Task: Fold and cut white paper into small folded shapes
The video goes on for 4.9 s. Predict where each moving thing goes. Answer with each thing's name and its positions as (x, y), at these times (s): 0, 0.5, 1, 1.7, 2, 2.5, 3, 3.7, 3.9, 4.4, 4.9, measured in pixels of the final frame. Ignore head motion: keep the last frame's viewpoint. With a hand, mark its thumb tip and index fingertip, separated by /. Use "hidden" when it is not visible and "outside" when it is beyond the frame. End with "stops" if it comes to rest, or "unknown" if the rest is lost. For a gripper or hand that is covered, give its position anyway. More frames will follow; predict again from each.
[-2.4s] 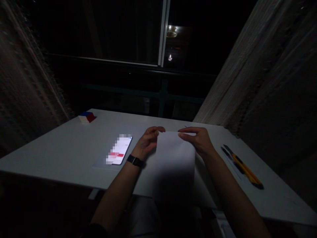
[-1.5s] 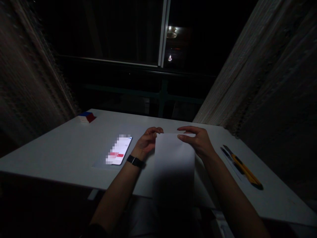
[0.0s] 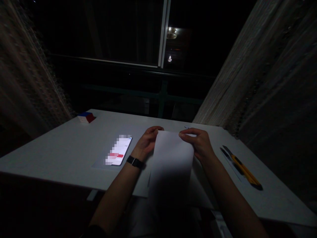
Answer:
folded white paper: (172, 165) (176, 160) (177, 157) (178, 157) (178, 154) (181, 142) (178, 142) (180, 141) (185, 143) stops
left hand: (160, 132)/(160, 129) (166, 130)/(165, 125) (169, 133)/(170, 129) (170, 130)/(170, 127) (171, 128)/(169, 122) (170, 130)/(170, 124) (166, 129)/(165, 124) (170, 126)/(171, 121) (176, 128)/(178, 123) stops
right hand: (179, 135)/(181, 134) (184, 132)/(185, 131) (184, 132)/(186, 125) (184, 137)/(190, 123) (185, 136)/(192, 125) (187, 131)/(200, 122) (185, 131)/(196, 123) (190, 122)/(190, 117) (185, 121)/(187, 125) stops

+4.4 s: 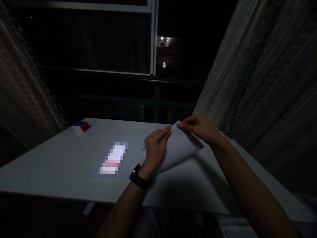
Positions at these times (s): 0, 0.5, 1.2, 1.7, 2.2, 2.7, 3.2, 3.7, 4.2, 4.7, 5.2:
folded white paper: (178, 146) (177, 147) (177, 147) (177, 147) (177, 148) (178, 148) (177, 148) (176, 148) (169, 140) (167, 141) (170, 140)
left hand: (171, 133)/(173, 127) (170, 133)/(172, 127) (169, 134)/(171, 127) (169, 134)/(172, 127) (170, 133)/(172, 126) (171, 133)/(173, 127) (169, 133)/(171, 127) (165, 136)/(166, 130) (156, 129)/(155, 124) (154, 131)/(152, 128) (157, 134)/(156, 128)
right hand: (177, 126)/(179, 129) (175, 127)/(179, 129) (173, 127)/(179, 129) (173, 126)/(179, 129) (173, 125)/(178, 129) (174, 124)/(177, 131) (174, 124)/(177, 130) (175, 123)/(178, 128) (181, 126)/(190, 112) (166, 144)/(172, 138) (168, 144)/(173, 139)

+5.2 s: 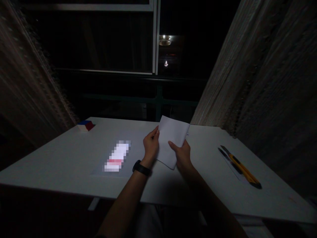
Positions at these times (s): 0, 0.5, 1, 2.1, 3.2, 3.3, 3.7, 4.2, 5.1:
right hand: (169, 142)/(175, 137) (174, 141)/(180, 136) (174, 141)/(180, 136) (179, 140)/(185, 136) (175, 140)/(175, 138) (177, 138)/(175, 139) (176, 139)/(173, 140) stops

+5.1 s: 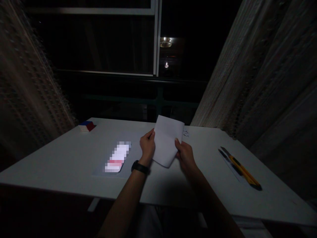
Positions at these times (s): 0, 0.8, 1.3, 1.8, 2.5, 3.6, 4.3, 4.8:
right hand: (176, 139)/(173, 143) (181, 137)/(177, 141) (182, 137)/(179, 141) (182, 137)/(178, 140) (178, 139)/(177, 145) (174, 143)/(174, 150) (172, 149)/(174, 158) (172, 150)/(175, 159)

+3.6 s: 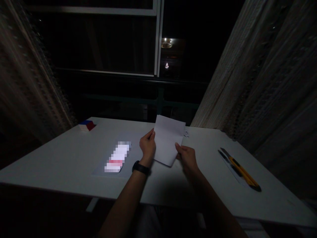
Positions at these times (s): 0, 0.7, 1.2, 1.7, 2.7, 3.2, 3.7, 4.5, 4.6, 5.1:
left hand: (154, 133)/(153, 129) (155, 133)/(154, 129) (155, 133)/(154, 129) (158, 133)/(158, 128) (159, 133)/(156, 129) (159, 133)/(158, 130) (159, 133)/(158, 131) stops
right hand: (175, 144)/(175, 151) (172, 150)/(174, 159) (172, 150)/(175, 159) (176, 148)/(180, 156) (178, 146)/(178, 154) (181, 145)/(182, 152) (180, 145)/(178, 151) (181, 144)/(180, 148) stops

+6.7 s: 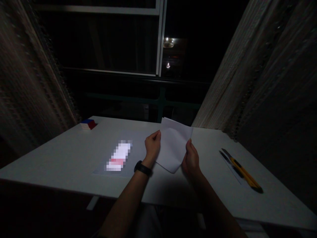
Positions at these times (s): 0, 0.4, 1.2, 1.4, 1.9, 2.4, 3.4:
right hand: (189, 140)/(181, 137) (191, 137)/(183, 134) (190, 134)/(183, 135) (185, 137)/(183, 140) (182, 140)/(180, 142) (184, 139)/(180, 141) (184, 137)/(183, 139)

